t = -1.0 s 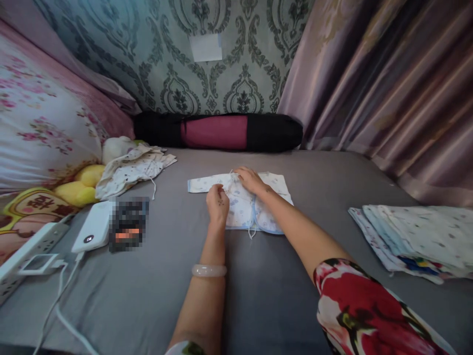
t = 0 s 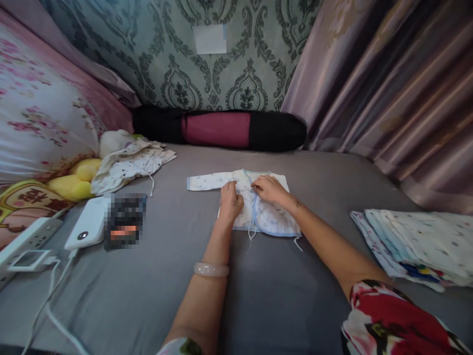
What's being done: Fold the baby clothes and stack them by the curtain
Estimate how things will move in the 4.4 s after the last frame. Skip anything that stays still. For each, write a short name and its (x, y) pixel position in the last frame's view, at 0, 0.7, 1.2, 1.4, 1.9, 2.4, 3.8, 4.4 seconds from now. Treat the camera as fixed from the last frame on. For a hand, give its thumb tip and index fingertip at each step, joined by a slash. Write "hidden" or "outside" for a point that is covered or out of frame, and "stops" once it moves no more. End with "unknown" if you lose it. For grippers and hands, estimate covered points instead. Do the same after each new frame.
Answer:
left hand: (235, 196)/(239, 183) (220, 190)/(223, 183) (209, 189)/(207, 186) (202, 189)/(199, 187) (187, 194)/(181, 189) (229, 186)/(233, 182) (245, 199)/(244, 196) (235, 194)/(240, 191)
right hand: (256, 188)/(251, 188) (234, 180)/(238, 172) (230, 177)/(233, 173) (209, 176)/(208, 179) (189, 187)/(190, 184) (228, 159)/(228, 160) (266, 180)/(269, 177) (243, 171)/(240, 173)

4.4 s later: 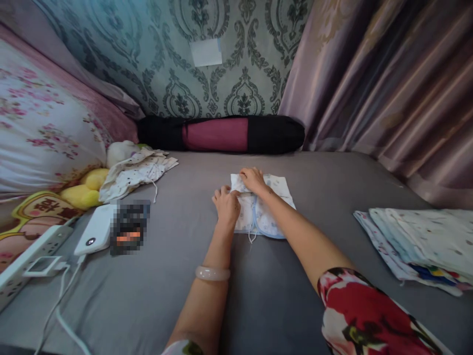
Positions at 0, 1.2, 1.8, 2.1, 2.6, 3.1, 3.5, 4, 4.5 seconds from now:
left hand: (235, 198)/(240, 194) (236, 199)/(237, 182) (242, 196)/(239, 186) (250, 200)/(245, 191) (249, 203)/(245, 192) (247, 211)/(248, 205) (255, 221)/(254, 219) (249, 224)/(254, 223) (262, 214)/(262, 202)
right hand: (242, 174)/(240, 176) (237, 185)/(233, 179) (246, 183)/(242, 175) (256, 188)/(255, 180) (261, 190)/(259, 180) (256, 224)/(257, 217) (265, 221)/(260, 220) (258, 226)/(255, 228) (271, 214)/(267, 203)

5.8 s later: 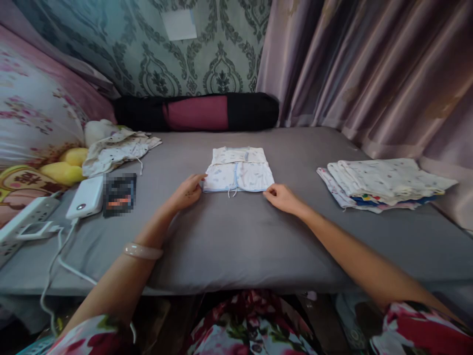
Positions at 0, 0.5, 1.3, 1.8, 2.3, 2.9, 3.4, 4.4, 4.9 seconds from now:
white baby wrap shirt with blue trim: (238, 170) (238, 170) (239, 170) (239, 160) (239, 153) (239, 157) stops
left hand: (197, 189)/(208, 177) (202, 190)/(214, 180) (206, 185)/(217, 180) (211, 167)/(220, 162) (214, 151)/(217, 151) (214, 149)/(214, 154) (213, 150)/(211, 151) (236, 154)/(235, 150) (234, 149)/(232, 146)
right hand: (266, 192)/(267, 196) (276, 189)/(269, 185) (275, 186)/(263, 181) (265, 164)/(260, 162) (264, 145)/(262, 144) (265, 149)/(264, 150) (264, 148)/(264, 151) (239, 155)/(237, 150) (238, 152)/(236, 146)

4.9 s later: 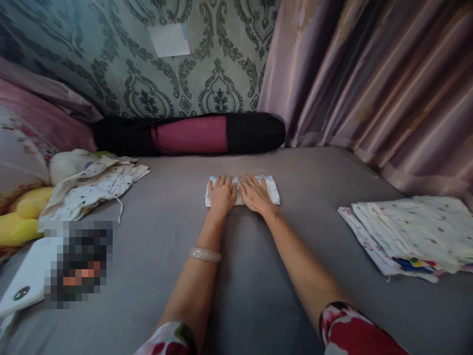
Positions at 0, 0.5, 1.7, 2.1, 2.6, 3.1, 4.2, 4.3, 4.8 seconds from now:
left hand: (236, 184)/(232, 177) (235, 188)/(228, 180) (223, 188)/(218, 180) (221, 189)/(215, 181) (229, 183)/(223, 176) (236, 189)/(229, 182) (233, 188)/(227, 182) (233, 187)/(228, 181) (238, 189)/(234, 182)
right hand: (240, 187)/(238, 178) (239, 190)/(238, 181) (256, 187)/(258, 178) (262, 186)/(265, 177) (253, 183)/(256, 175) (251, 186)/(254, 178) (236, 192)/(234, 184) (237, 192)/(234, 184) (243, 189)/(242, 181)

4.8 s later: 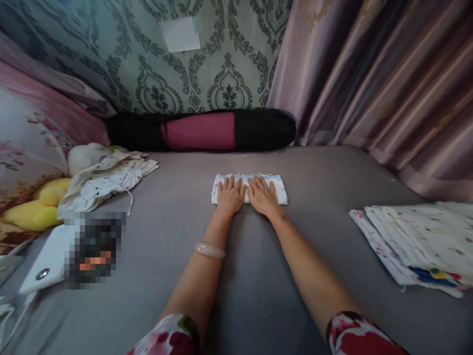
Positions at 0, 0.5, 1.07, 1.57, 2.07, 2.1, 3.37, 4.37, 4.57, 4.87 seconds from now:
white baby wrap shirt with blue trim: (249, 189) (249, 189) (248, 189) (248, 189) (248, 189) (248, 188) (253, 227) stops
left hand: (244, 187)/(240, 179) (241, 185)/(234, 177) (227, 180)/(231, 179) (222, 180)/(227, 178) unknown
right hand: (249, 187)/(248, 179) (259, 184)/(264, 176) (264, 180)/(262, 179) (267, 180)/(264, 175) (270, 182)/(265, 176) (270, 182)/(265, 176) (297, 239)/(281, 238) (251, 220)/(248, 204) stops

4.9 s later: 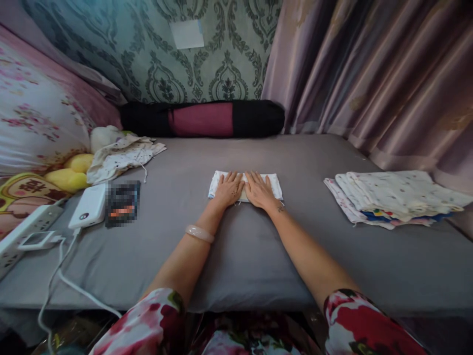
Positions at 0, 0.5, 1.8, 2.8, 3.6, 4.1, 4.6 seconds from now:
left hand: (242, 182)/(242, 174) (243, 184)/(241, 175) (231, 178)/(227, 172) (208, 161)/(218, 163) (194, 162)/(207, 164) (187, 162)/(200, 164) (200, 160)/(210, 163)
right hand: (247, 184)/(246, 173) (249, 184)/(248, 174) (261, 181)/(269, 174) (232, 181)/(236, 174) (218, 182)/(226, 173) (209, 181)/(215, 172) (220, 176)/(225, 167)

